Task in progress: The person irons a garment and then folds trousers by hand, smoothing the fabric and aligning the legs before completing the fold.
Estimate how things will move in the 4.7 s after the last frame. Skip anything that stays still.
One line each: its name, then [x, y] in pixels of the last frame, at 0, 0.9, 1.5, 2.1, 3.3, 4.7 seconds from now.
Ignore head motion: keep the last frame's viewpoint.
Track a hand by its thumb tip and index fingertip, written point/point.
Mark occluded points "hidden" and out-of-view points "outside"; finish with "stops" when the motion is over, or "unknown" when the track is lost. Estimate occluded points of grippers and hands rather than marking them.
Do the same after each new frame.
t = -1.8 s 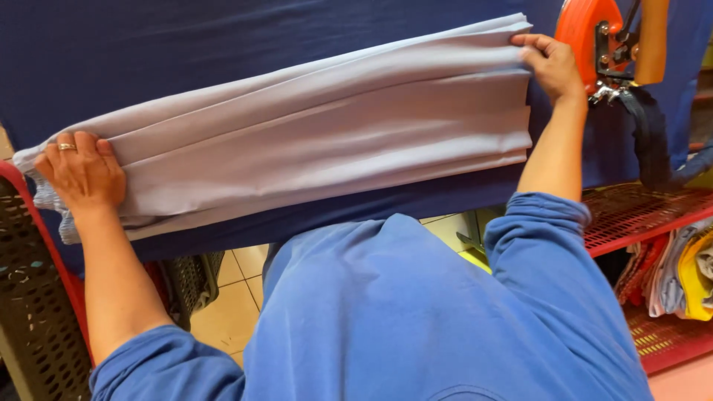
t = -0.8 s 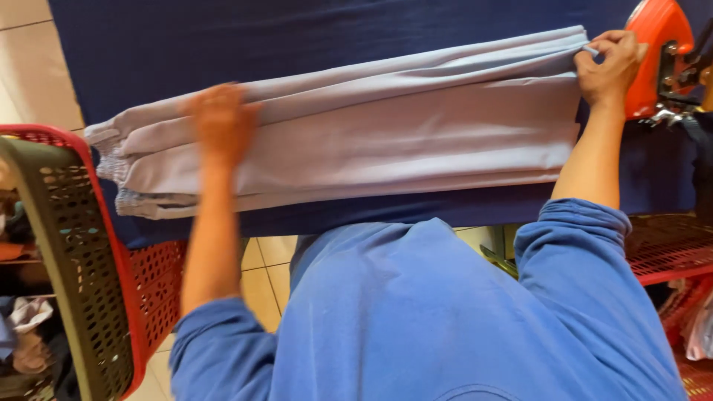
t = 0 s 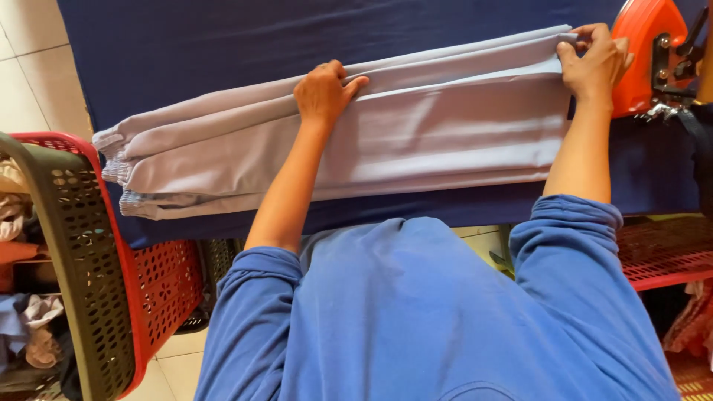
light blue pleated garment: [351, 131] [361, 144] [336, 149] [328, 146] stops
orange iron with wooden handle: [660, 58] [660, 58] [660, 58] [660, 58] [382, 140] [622, 68]
left hand: [365, 78]/[341, 77] [495, 131]/[511, 76] [496, 128]/[501, 73] [496, 133]/[506, 79] [196, 154]/[185, 137] [453, 66]/[447, 31]
right hand: [563, 49]/[576, 38] [501, 79]/[518, 51] [520, 89]/[539, 52] [562, 67]/[582, 45] [389, 127]/[375, 83] [541, 118]/[589, 90]

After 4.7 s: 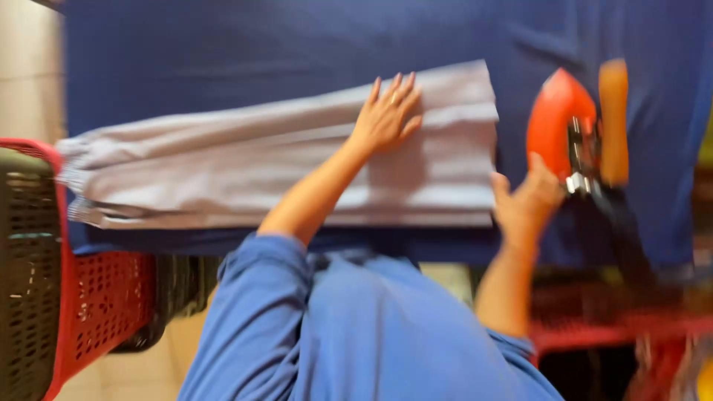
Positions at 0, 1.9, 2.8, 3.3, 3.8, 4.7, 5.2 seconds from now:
light blue pleated garment: [295, 158] [332, 153] [321, 165] [325, 170] stops
left hand: [419, 120]/[415, 89] [157, 166]/[132, 145] [128, 151]/[125, 155] [132, 148]/[132, 150] [130, 144]/[123, 143] [335, 127]/[328, 126] [382, 122]/[371, 119]

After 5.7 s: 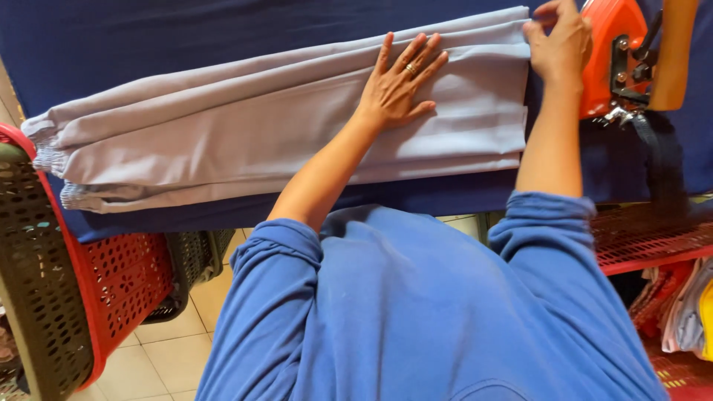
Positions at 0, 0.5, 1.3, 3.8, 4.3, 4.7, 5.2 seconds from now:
light blue pleated garment: [301, 123] [295, 125] [295, 125] [295, 125] [295, 125] [322, 98] [318, 93]
orange iron with wooden handle: [629, 58] [629, 58] [629, 58] [508, 32] [604, 56] [583, 70] [555, 88]
left hand: [436, 108]/[446, 52] [444, 119]/[444, 48] [448, 126]/[450, 44] unknown
right hand: [530, 25]/[544, 13] [473, 64]/[513, 26] [527, 14]/[553, 11] [530, 17]/[548, 10] [650, 14]/[687, 5] [475, 107]/[515, 74] [474, 111]/[508, 85]

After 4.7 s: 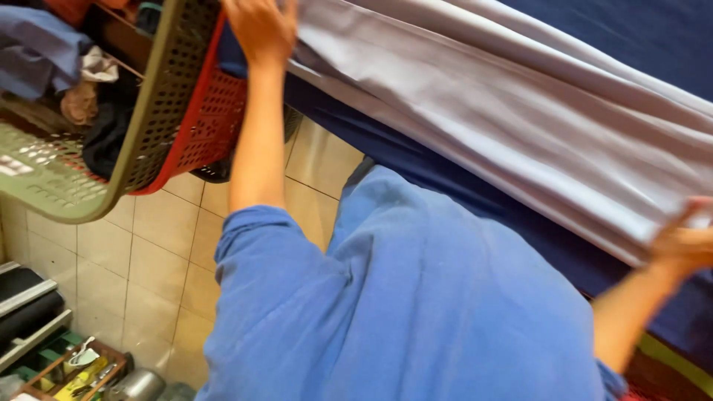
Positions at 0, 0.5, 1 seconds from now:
light blue pleated garment: [479, 89] [480, 82] [467, 73]
right hand: [659, 203]/outside [639, 203]/[689, 202] [672, 252]/[680, 241]

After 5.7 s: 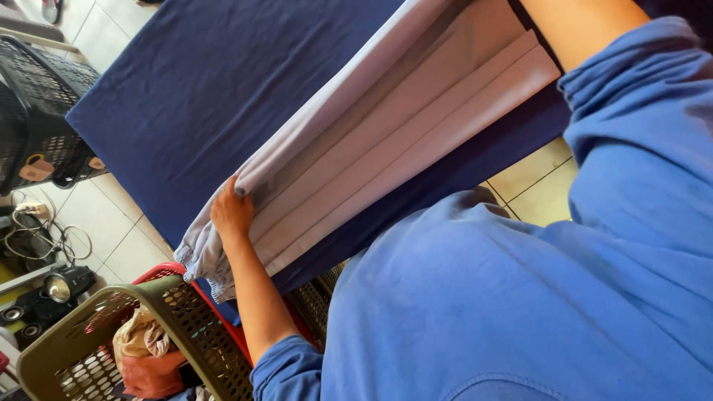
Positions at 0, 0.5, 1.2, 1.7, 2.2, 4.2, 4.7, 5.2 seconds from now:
light blue pleated garment: [379, 139] [368, 141] [346, 145] [325, 149] [323, 146] [353, 153] [367, 139] [371, 131]
left hand: [248, 194]/[236, 176] [264, 202]/[250, 180] [273, 234]/[248, 204] [199, 254]/[171, 249] [203, 265]/[191, 263] [344, 177]/[314, 155] [385, 194]/[364, 152] [377, 181]/[374, 151]

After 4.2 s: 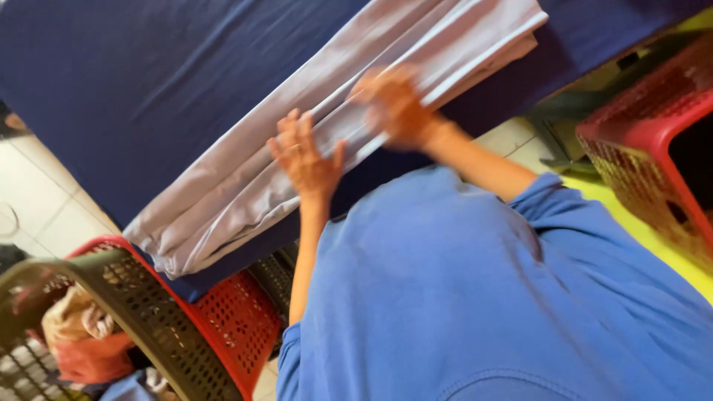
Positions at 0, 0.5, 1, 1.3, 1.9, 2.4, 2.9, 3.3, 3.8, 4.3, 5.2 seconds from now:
light blue pleated garment: [340, 123] [355, 106] [358, 98] [357, 103] [357, 103] [369, 96] [340, 127] [304, 165] [304, 181] [324, 192] [345, 182]
left hand: [337, 144]/[305, 119] [380, 161]/[357, 116] [371, 148]/[366, 117] [388, 130]/[377, 98] [548, 21]/outside outside [398, 16]/outside [322, 122]/[348, 72] [307, 150]/[305, 122] [414, 115]/[374, 105] [367, 106]/[359, 84]
right hand: [383, 109]/[373, 86] [532, 52]/[556, 36] [540, 39]/[555, 28] [581, 17]/[595, 1] [543, 54]/[558, 46] [525, 19]/[552, 1] [473, 63]/[471, 39] [385, 101]/[378, 47] [352, 117]/[340, 70] [405, 93]/[395, 53] [395, 196]/[361, 166]

